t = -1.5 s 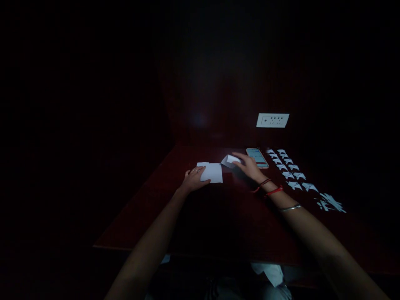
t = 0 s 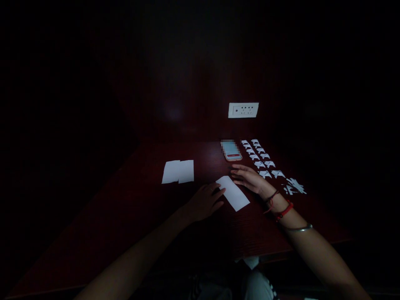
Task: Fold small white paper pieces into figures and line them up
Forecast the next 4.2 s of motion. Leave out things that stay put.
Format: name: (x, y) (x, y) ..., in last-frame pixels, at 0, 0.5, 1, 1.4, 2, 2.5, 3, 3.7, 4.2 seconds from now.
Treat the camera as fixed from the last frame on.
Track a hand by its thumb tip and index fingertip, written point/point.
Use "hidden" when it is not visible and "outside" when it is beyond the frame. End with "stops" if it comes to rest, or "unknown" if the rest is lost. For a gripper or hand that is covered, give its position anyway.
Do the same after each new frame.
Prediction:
right hand: (235, 172)/(233, 166) (232, 180)/(229, 171) (231, 188)/(223, 189) (231, 191)/(224, 192) (230, 195)/(224, 196) (230, 196)/(224, 197) (230, 196)/(225, 197) (230, 194)/(223, 192) (229, 193)/(223, 190)

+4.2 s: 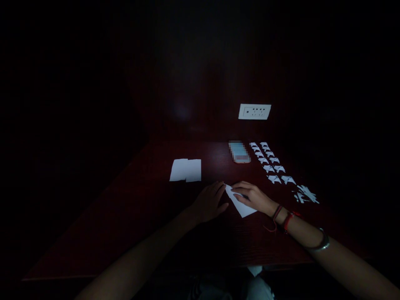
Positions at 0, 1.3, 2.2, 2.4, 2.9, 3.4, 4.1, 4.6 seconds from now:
left hand: (228, 204)/(227, 186) (228, 205)/(229, 189) (228, 205)/(229, 190) (228, 205)/(229, 190) (228, 204)/(229, 190) (230, 199)/(229, 191) (231, 189)/(231, 193) (224, 187)/(225, 190)
right hand: (237, 196)/(230, 192) (240, 193)/(231, 192) (238, 193)/(228, 187) (238, 193)/(228, 187) (242, 191)/(241, 194) (241, 190)/(237, 184) (237, 189)/(234, 192) (249, 186)/(251, 190)

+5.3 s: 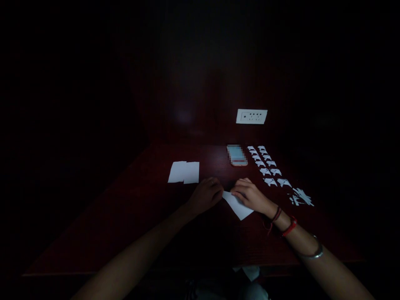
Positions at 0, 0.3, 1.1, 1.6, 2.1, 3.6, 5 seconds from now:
small white paper sheet: (240, 205) (241, 200) (230, 192) (234, 190) (233, 192) (231, 194) (228, 196)
left hand: (224, 192)/(223, 192) (212, 182)/(212, 183) (226, 203)/(230, 197) (226, 201)/(229, 196) (224, 204)/(229, 199) (225, 205)/(228, 196) (221, 200)/(228, 193)
right hand: (234, 193)/(231, 195) (239, 187)/(237, 190) (238, 193)/(236, 183) (240, 190)/(241, 180) (238, 190)/(237, 182) (234, 192)/(232, 181) (238, 199)/(231, 195)

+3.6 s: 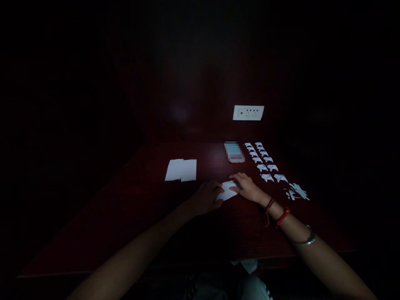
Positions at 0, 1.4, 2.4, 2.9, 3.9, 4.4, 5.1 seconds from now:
right hand: (231, 188)/(229, 178) (235, 194)/(228, 191) (234, 197)/(228, 195) (234, 197)/(228, 195) (233, 193)/(226, 190) (236, 195)/(233, 192) (234, 192)/(229, 186)

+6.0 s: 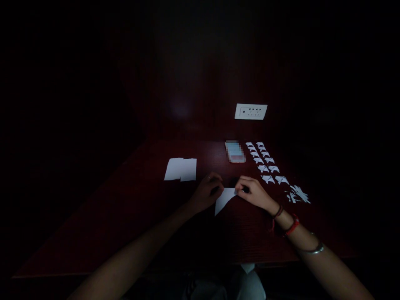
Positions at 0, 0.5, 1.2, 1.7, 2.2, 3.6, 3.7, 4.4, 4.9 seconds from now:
small white paper sheet: (224, 197) (223, 196) (230, 189) (228, 199) (224, 203) (224, 207) stops
left hand: (223, 189)/(224, 192) (220, 187)/(223, 189) (223, 197)/(228, 186) (219, 206)/(230, 205) (225, 200)/(227, 193) (227, 198)/(229, 197) stops
right hand: (239, 191)/(238, 194) (237, 188)/(233, 188) (245, 187)/(238, 189) (239, 196)/(237, 189) (237, 196)/(235, 192) (234, 196)/(233, 197) (234, 196)/(233, 198) (235, 196)/(232, 198) (234, 198)/(230, 201)

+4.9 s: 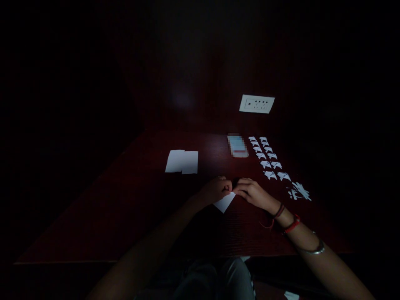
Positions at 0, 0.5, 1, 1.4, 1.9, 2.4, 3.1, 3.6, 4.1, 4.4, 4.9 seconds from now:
left hand: (229, 192)/(231, 193) (227, 193)/(232, 196) (226, 193)/(233, 195) (225, 194)/(230, 196) (224, 194)/(229, 196) (229, 195)/(230, 194) (232, 191)/(232, 190) (229, 190)/(230, 191) (232, 190)/(233, 191) (222, 184)/(222, 186) (230, 191)/(230, 192)
right hand: (237, 193)/(233, 195) (239, 195)/(233, 197) (239, 197)/(233, 197) (240, 198)/(234, 198) (242, 193)/(236, 192) (235, 192)/(234, 194) (236, 190)/(235, 192) (242, 189)/(243, 191) (238, 191)/(238, 194) (244, 188)/(244, 192) (239, 191)/(235, 188)

